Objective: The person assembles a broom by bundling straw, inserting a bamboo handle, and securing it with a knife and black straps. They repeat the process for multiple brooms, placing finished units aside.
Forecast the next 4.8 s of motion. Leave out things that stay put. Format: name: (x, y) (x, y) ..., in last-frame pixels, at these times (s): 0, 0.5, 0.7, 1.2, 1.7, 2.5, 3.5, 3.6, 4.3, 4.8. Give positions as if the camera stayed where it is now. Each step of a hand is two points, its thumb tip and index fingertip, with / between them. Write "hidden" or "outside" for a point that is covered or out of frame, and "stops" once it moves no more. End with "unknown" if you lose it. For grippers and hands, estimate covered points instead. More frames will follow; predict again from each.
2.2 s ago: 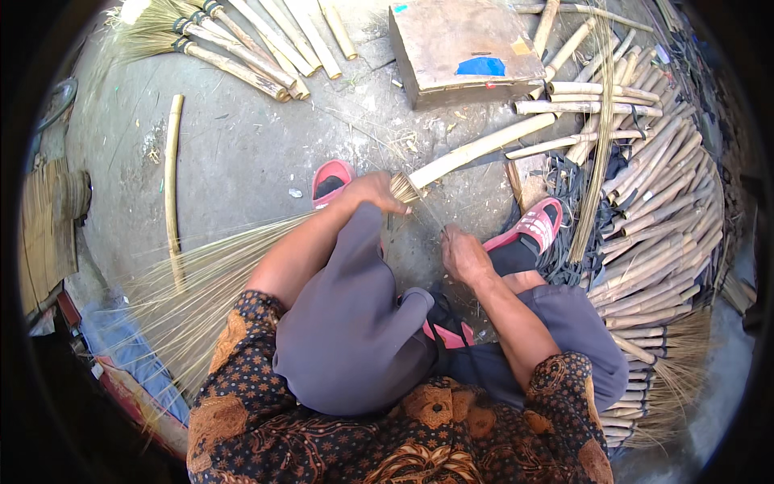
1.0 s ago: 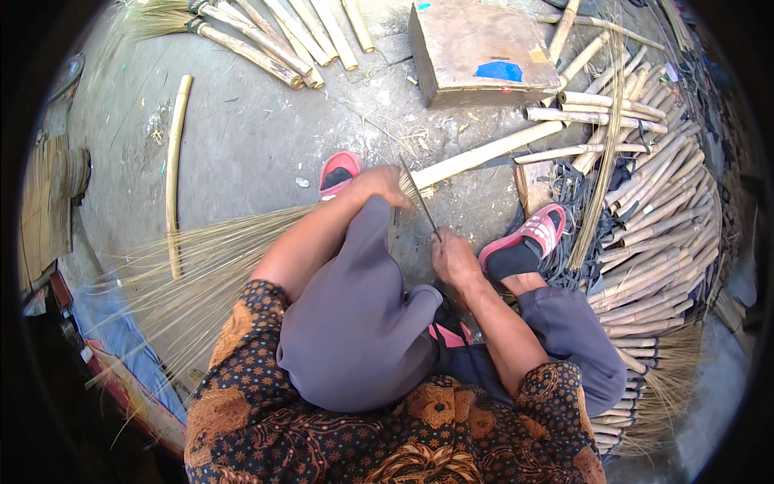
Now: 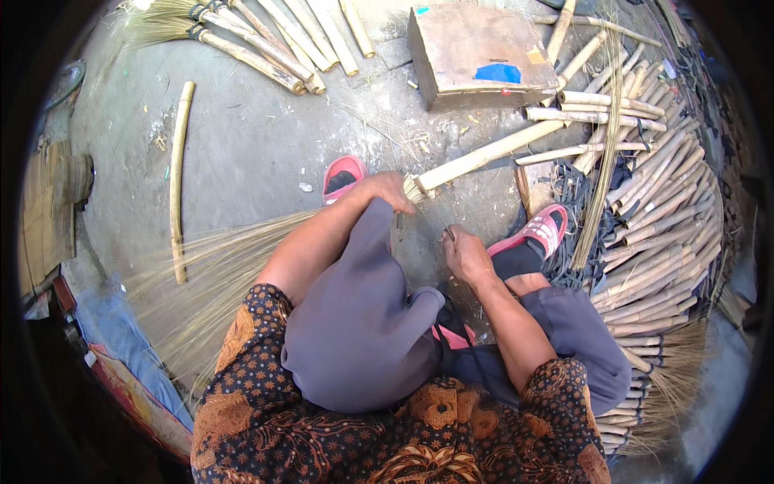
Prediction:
straw broom with bamboo handle: (409, 189) (408, 188) (406, 184) (407, 183) (405, 188) (407, 187) (406, 187) (404, 187) (380, 200) (389, 192)
knife with orange-red handle: (450, 232) (444, 230) (448, 225) (450, 229) (444, 230) (438, 230) (432, 225) (444, 223) (476, 230) (476, 230)
left hand: (411, 214)/(418, 202) (405, 209)/(388, 193) (410, 207)/(404, 193) (404, 208)/(393, 195) (407, 208)/(406, 199) (408, 209)/(390, 198) (411, 212)/(400, 209) (414, 207)/(403, 204) (374, 236)/(360, 194) (397, 201)/(391, 182)
right hand: (445, 236)/(450, 237) (444, 235)/(448, 236) (446, 236)/(449, 236) (445, 235)/(449, 238) (443, 235)/(447, 237) (438, 234)/(443, 237) (431, 233)/(435, 237) (435, 234)/(434, 240) (414, 206)/(395, 173) (413, 190)/(407, 178)

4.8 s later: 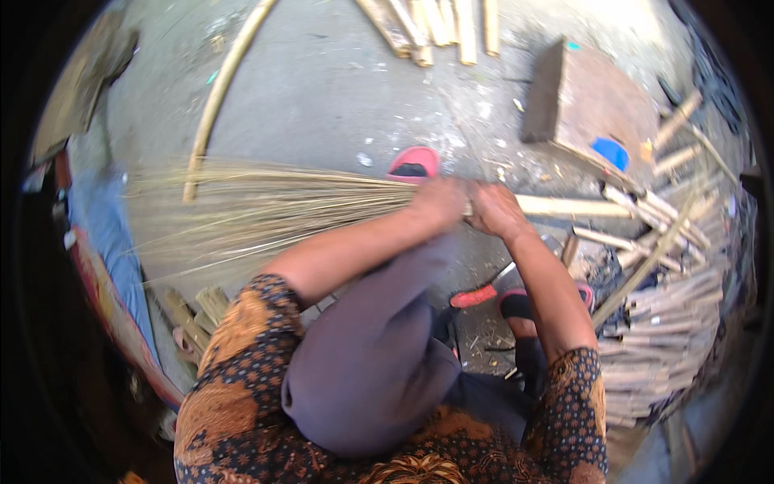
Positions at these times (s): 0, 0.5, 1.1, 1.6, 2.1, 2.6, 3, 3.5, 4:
straw broom with bamboo handle: (447, 201) (450, 193) (459, 186) (458, 185) (464, 191) (461, 192) (461, 208) stops
black rubber strap: hidden hidden hidden (598, 274) (506, 203) (466, 203) (461, 214) (471, 207) (474, 212)
left hand: (452, 215)/(454, 192) (454, 204)/(453, 194) (452, 204)/(441, 180) (451, 202)/(440, 178) (458, 210)/(457, 176) (459, 211)/(464, 177) (456, 234)/(455, 215) (461, 229)/(461, 204) (460, 225)/(454, 206)
right hand: (471, 211)/(471, 195) (476, 204)/(474, 187) (595, 250)/(597, 250) (593, 271)/(596, 275) (507, 215)/(498, 220) (472, 196)/(461, 208) (459, 234)/(454, 237) (492, 222)/(493, 222) (489, 206)/(477, 218)

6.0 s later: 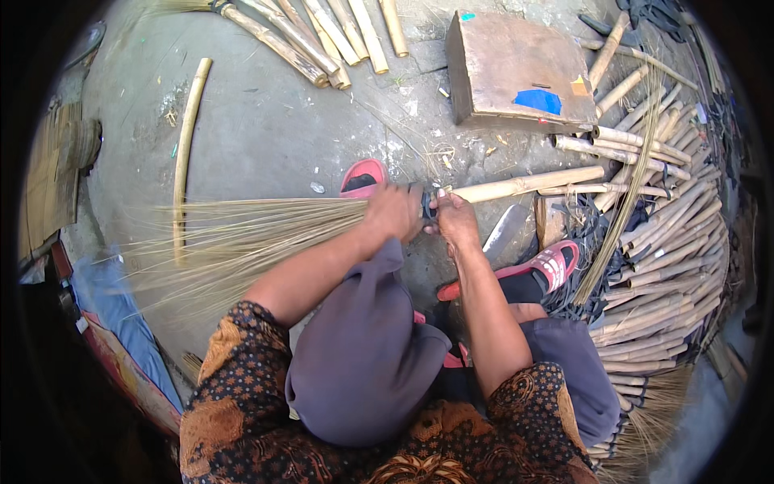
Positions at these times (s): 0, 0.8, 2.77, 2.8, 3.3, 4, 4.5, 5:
straw broom with bamboo handle: (421, 202) (422, 196) (423, 216) (423, 218) (417, 203) stops
left hand: (420, 219)/(413, 188) (417, 214)/(407, 184) (438, 217)/(422, 217) (437, 221)/(423, 223) (431, 222)/(417, 201) (435, 224)/(422, 198) (434, 217)/(415, 204) (432, 221)/(414, 201)
right hand: (439, 190)/(432, 204) (445, 204)/(435, 215) (441, 233)/(437, 239) (437, 227)/(434, 231) (453, 213)/(446, 205) (433, 204)/(437, 204) (436, 224)/(446, 224) (439, 222)/(449, 218)

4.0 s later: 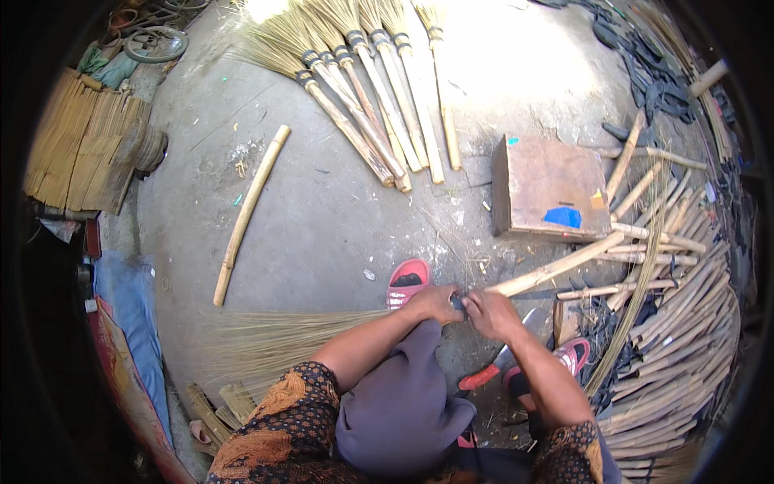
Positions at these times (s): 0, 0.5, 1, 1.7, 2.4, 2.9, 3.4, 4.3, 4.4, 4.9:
straw broom with bamboo handle: (450, 305) (456, 306) (454, 304) (417, 297) (442, 295) (446, 299) (441, 299) (439, 294) stops
knife with orange-red handle: (502, 355) (502, 355) (502, 355) (508, 352) (490, 332) (489, 334) (477, 338) (488, 334) (471, 341) (476, 339)
black rubber strap: (457, 301) (466, 305) (464, 303) (423, 297) (451, 295) (454, 298) (449, 298) stops
left hand: (466, 320)/(457, 297) (466, 315)/(450, 302) (464, 318)/(450, 299) (423, 314)/(427, 287) (443, 306)/(440, 291) (442, 297)/(441, 293) (445, 310)/(439, 287) (440, 303)/(435, 285) stops
right hand: (468, 302)/(471, 303) (468, 320)/(475, 321) (470, 318)/(480, 316) (499, 350)/(505, 348) (484, 338)/(487, 341) (484, 338)/(488, 343) (473, 343)/(477, 348) (480, 335)/(481, 343) (470, 340)/(474, 344) (469, 341)/(471, 346)

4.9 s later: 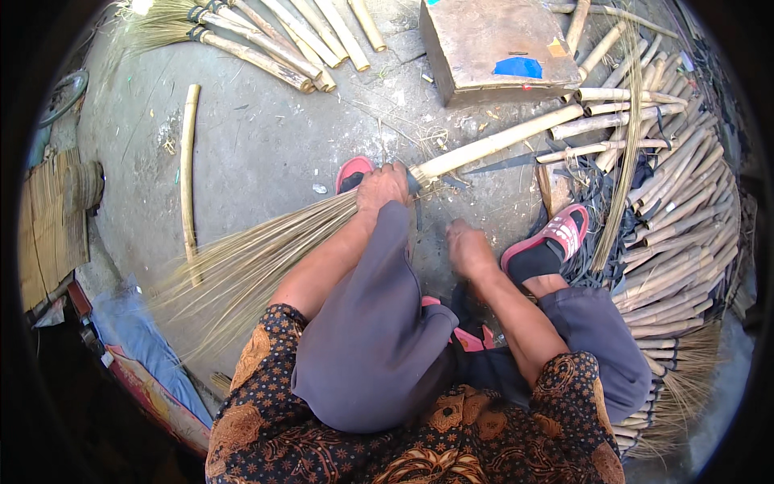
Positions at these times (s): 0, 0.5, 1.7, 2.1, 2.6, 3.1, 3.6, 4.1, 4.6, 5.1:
knife with orange-red handle: (455, 225) (467, 214) (456, 217) (445, 219) (451, 209) (446, 215) (457, 212) (455, 213) (506, 195) (506, 195)
left hand: (405, 198)/(394, 174) (405, 198)/(392, 174) (406, 195)/(394, 171) (404, 195)/(393, 175) (415, 204)/(399, 179) (416, 194)/(397, 168) (423, 200)/(404, 171) (419, 187)/(396, 170) (372, 203)/(373, 181) (396, 213)/(391, 200)
right hand: (448, 229)/(454, 234) (461, 216)/(465, 222) (449, 218)/(455, 222) (447, 220)/(454, 223) (448, 211)/(455, 216) (447, 216)/(453, 222) (455, 217)/(462, 220) (453, 220)/(457, 219) (403, 195)/(402, 183) (437, 234)/(430, 228)

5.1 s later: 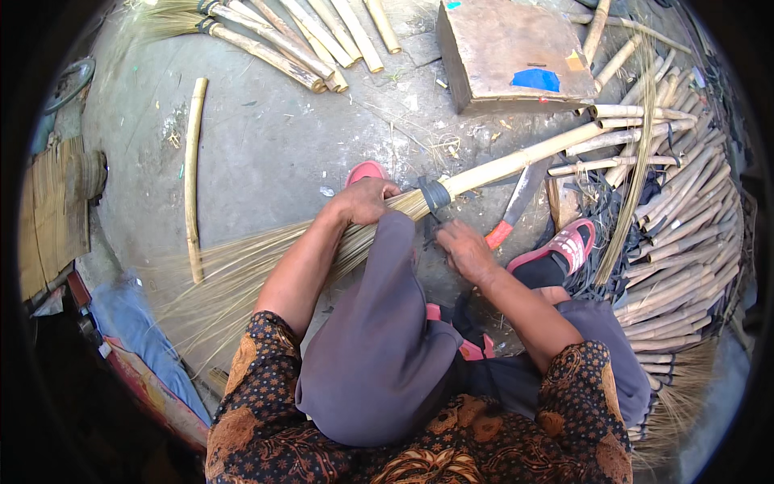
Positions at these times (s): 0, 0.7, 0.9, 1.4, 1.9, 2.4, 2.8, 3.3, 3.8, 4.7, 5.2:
straw broom with bamboo handle: (417, 202) (419, 197) (425, 192) (415, 185) (419, 185) (417, 188) (416, 189) (423, 201) (433, 195) (437, 193) (430, 192)
black rubber strap: (434, 195) (437, 188) (442, 185) (432, 178) (434, 177) (441, 179) (443, 178) (449, 192) (458, 187) stops
black rubber strap: (433, 227) (484, 195) (467, 215) (477, 221) (477, 221) (477, 221) (477, 221) (477, 221) hidden hidden hidden
black rubber strap: hidden hidden hidden hidden (548, 177) (420, 201) (420, 207) (427, 212) (431, 200) (433, 201) (430, 193)
left hand: (404, 221)/(400, 206) (405, 215)/(402, 206) (413, 215)/(404, 186) (395, 212)/(388, 179) (405, 213)/(396, 178) (403, 198)/(398, 169) (413, 210)/(410, 172) (409, 228)/(407, 203) (424, 226)/(413, 206) (425, 215)/(417, 197) (422, 220)/(420, 197)
right hand: (445, 244)/(437, 237) (486, 214)/(484, 211) (479, 218)/(478, 219) (532, 203)/(538, 199) (552, 199)/(556, 197) (422, 184)/(417, 203) (420, 182)/(414, 201) (436, 236)/(434, 246) (445, 208)/(449, 207) (443, 216)/(436, 224) (436, 195)/(430, 210)

